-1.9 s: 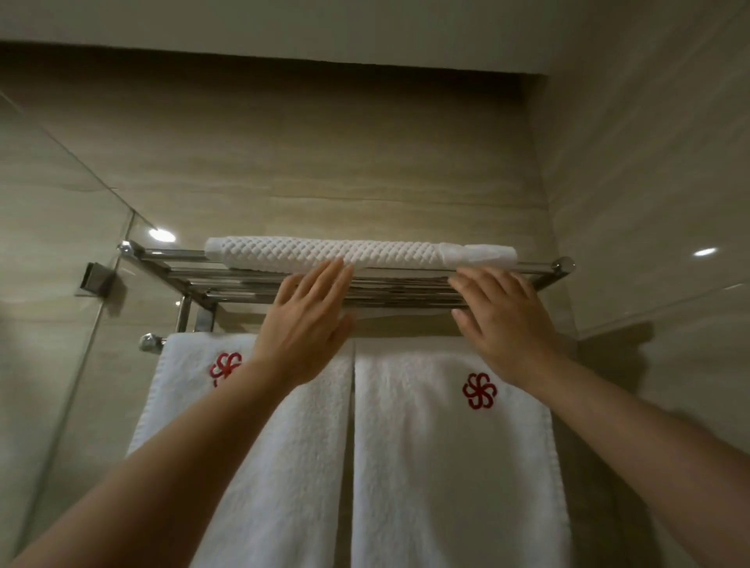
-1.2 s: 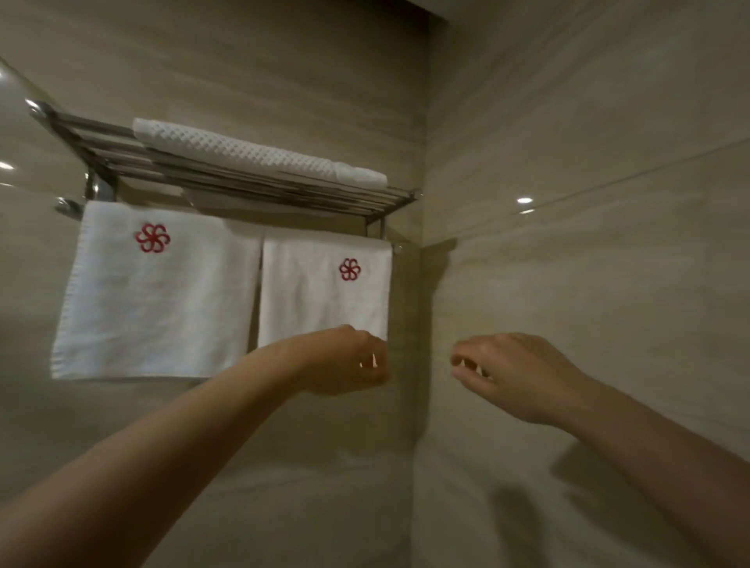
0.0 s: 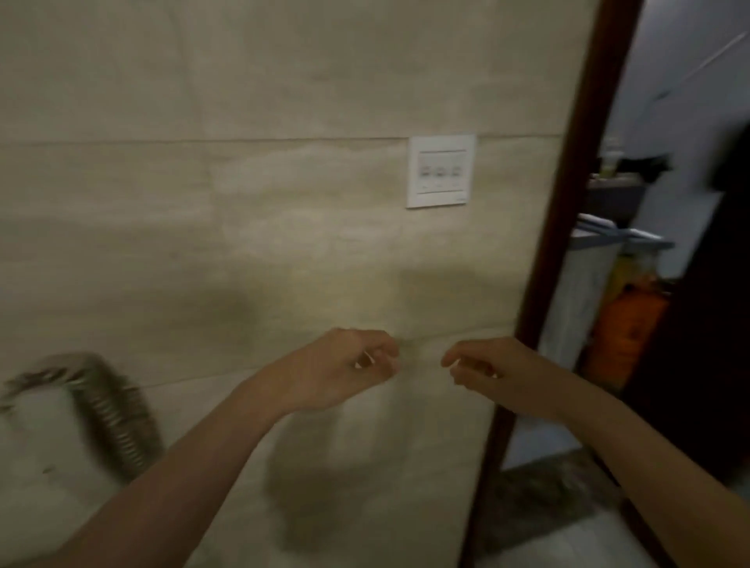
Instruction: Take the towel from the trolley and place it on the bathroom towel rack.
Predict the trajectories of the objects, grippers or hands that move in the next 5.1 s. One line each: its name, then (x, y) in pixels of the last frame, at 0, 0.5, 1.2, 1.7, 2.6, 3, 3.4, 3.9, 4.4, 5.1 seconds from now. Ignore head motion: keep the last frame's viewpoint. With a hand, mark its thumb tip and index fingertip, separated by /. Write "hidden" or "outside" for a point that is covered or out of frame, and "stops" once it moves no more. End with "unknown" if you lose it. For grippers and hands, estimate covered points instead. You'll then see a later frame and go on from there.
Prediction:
left hand: (397, 359)/(405, 356) (595, 355)/(595, 361) (704, 327)/(696, 332) (629, 277)/(626, 283) (479, 215)/(473, 214) (433, 224)/(424, 224) (399, 236)/(391, 244) (421, 238)/(418, 245) (413, 226)/(415, 229) (420, 227)/(418, 231)
right hand: (447, 367)/(436, 367) (633, 374)/(620, 376) (748, 342)/(736, 343) (674, 281)/(670, 277) (507, 218)/(505, 219) (459, 217)/(459, 216) (430, 229)/(425, 228) (444, 223)/(439, 222) (447, 219)/(442, 223) (445, 216)/(440, 216)

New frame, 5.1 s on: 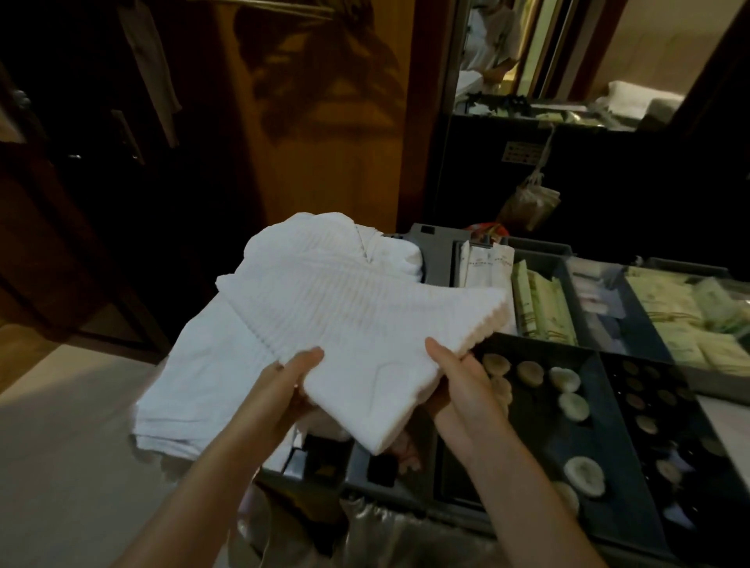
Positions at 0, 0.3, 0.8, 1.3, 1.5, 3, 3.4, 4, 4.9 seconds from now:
white quilted folded towel: (361, 334) (391, 312) (400, 268) (364, 234) (341, 224) hidden hidden hidden hidden
left hand: (321, 348)/(331, 347) (308, 285)/(329, 286) (377, 241)/(384, 232) (270, 207)/(306, 194) (225, 205)/(260, 185) unknown
right hand: (418, 340)/(418, 326) (475, 298)/(457, 297) (508, 298)/(484, 284) (488, 224)/(463, 210) (470, 219)/(442, 197) unknown

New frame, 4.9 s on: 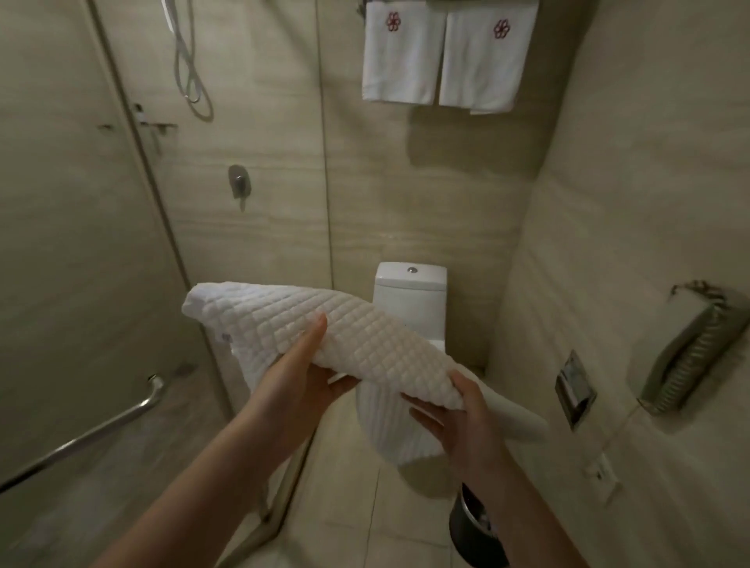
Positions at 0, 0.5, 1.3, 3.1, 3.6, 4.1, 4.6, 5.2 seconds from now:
white quilted folded towel: (357, 349) (429, 206) (428, 17) outside outside outside outside outside
left hand: (327, 316)/(341, 306) (392, 186)/(390, 192) outside/(412, 6) outside outside outside outside outside
right hand: (442, 376)/(423, 369) (478, 209)/(470, 223) (462, 16)/(450, 25) outside outside outside outside outside

